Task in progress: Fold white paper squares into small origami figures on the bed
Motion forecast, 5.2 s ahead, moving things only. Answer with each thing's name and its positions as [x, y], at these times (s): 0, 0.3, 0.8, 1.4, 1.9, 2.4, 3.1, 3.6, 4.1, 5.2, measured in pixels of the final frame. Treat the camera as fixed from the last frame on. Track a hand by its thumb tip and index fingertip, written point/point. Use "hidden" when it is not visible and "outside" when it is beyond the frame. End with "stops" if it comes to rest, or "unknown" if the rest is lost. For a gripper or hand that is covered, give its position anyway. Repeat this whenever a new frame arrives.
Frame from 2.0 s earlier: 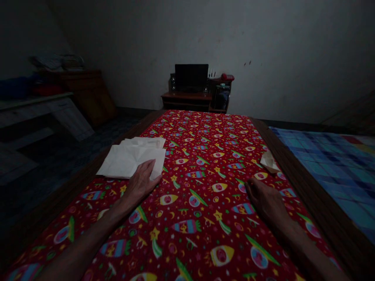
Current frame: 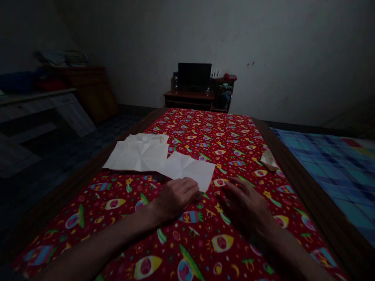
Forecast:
white paper sheet: [187, 170] [205, 182] [213, 190] [216, 197] [210, 185] [212, 185] [212, 183] [212, 184] [213, 182] [212, 186]
left hand: [197, 193]/[199, 191] [217, 210]/[218, 211] [204, 212]/[213, 207] [195, 204]/[201, 207] [194, 192]/[191, 197] [203, 193]/[202, 190] [212, 207]/[220, 193] unknown
right hand: [230, 196]/[227, 185] [231, 208]/[226, 203] [241, 220]/[233, 216] [243, 215]/[228, 204] [228, 192]/[229, 200] [227, 192]/[230, 200] [227, 190]/[230, 198] [227, 189]/[229, 198] [212, 210]/[209, 190] [218, 219]/[216, 199]

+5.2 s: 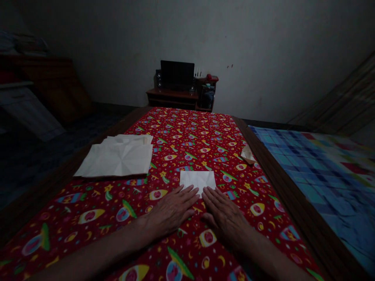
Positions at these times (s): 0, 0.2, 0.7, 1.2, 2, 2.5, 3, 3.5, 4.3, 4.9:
white paper sheet: [197, 183] [198, 184] [197, 181] [198, 188] [205, 190] [205, 188] [201, 192] [200, 195] [202, 185] [201, 185]
left hand: [195, 213]/[201, 198] [184, 210]/[193, 198] [187, 200]/[194, 191] [191, 206]/[195, 204] [187, 192]/[185, 165] [187, 200]/[203, 194] [187, 201]/[195, 198] [185, 205]/[194, 204] [196, 194]/[203, 179] [203, 208]/[209, 192]
right hand: [204, 215]/[202, 196] [211, 211]/[207, 197] [201, 199]/[198, 198] [210, 204]/[203, 200] [219, 188]/[217, 191] [215, 187]/[215, 191] [219, 195]/[213, 183] [217, 206]/[208, 199] [213, 194]/[215, 201] [213, 192]/[217, 201]

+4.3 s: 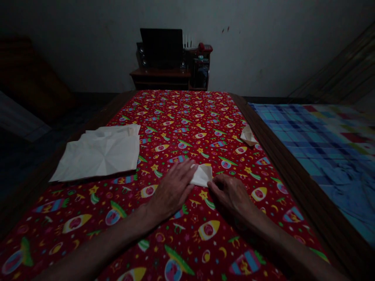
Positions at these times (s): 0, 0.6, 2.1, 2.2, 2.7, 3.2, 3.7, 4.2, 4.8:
left hand: [193, 185]/[199, 169] [201, 199]/[207, 182] [193, 197]/[197, 179] [187, 196]/[192, 178] [192, 196]/[195, 180] [194, 189]/[198, 172] [191, 184]/[194, 169] [183, 180]/[192, 162] [192, 206]/[196, 202]
right hand: [211, 183]/[214, 190] [211, 181]/[216, 189] [207, 202]/[207, 187] [210, 201]/[209, 187] [214, 180]/[215, 177] [199, 193]/[197, 172] [214, 177]/[215, 179] [218, 180]/[214, 180] [206, 201]/[203, 201]

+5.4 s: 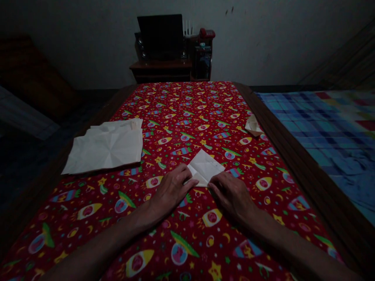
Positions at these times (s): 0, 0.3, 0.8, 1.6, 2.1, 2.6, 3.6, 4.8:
white paper sheet: [203, 169] [204, 169] [204, 169] [204, 169] [202, 169] [202, 170] [201, 170] [201, 180]
left hand: [196, 180]/[190, 184] [196, 178]/[190, 182] [196, 178]/[190, 181] [195, 177]/[193, 175] [190, 191]/[205, 180] [173, 193]/[193, 180] [170, 196]/[189, 185] [199, 204]/[202, 184]
right hand: [212, 185]/[212, 188] [211, 186]/[212, 189] [213, 187]/[211, 191] [212, 189]/[207, 188] [210, 192]/[206, 189] [213, 193]/[209, 188] [213, 193]/[210, 190] [214, 212]/[208, 201]

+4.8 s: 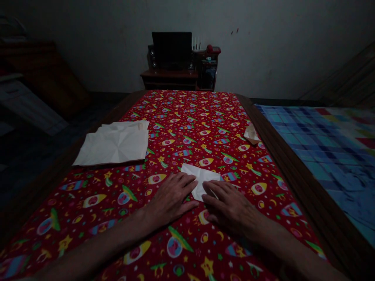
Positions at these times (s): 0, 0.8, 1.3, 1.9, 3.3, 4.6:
left hand: [197, 203]/[201, 184] [186, 193]/[196, 183] [185, 200]/[194, 188] [184, 196]/[190, 195] [184, 202]/[194, 194] [186, 203]/[195, 197]
right hand: [210, 210]/[205, 200] [201, 209]/[194, 206] [203, 187]/[205, 192] [204, 188]/[208, 194] [204, 187]/[209, 194] [195, 227]/[193, 196]

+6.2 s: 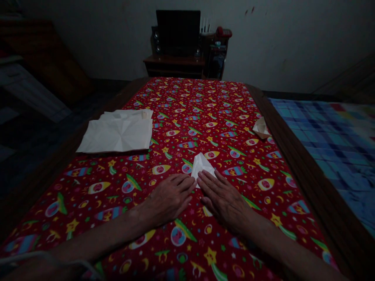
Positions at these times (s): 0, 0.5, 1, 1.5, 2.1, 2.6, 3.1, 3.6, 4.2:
white paper sheet: [203, 171] [205, 175] [204, 173] [210, 180] [210, 188] stops
left hand: [191, 198]/[199, 185] [191, 195]/[199, 187] [196, 191]/[205, 184] [192, 190]/[203, 185] [201, 206]/[207, 183] [204, 208]/[209, 189] [198, 195]/[203, 195] [196, 186]/[193, 190] [197, 197]/[212, 188]
right hand: [204, 199]/[197, 182] [221, 209]/[214, 193] [215, 193]/[209, 189] [200, 163]/[195, 165] [229, 181]/[230, 188] [220, 205]/[211, 197] [224, 197]/[216, 195] [224, 185]/[228, 192] [225, 183]/[223, 180]

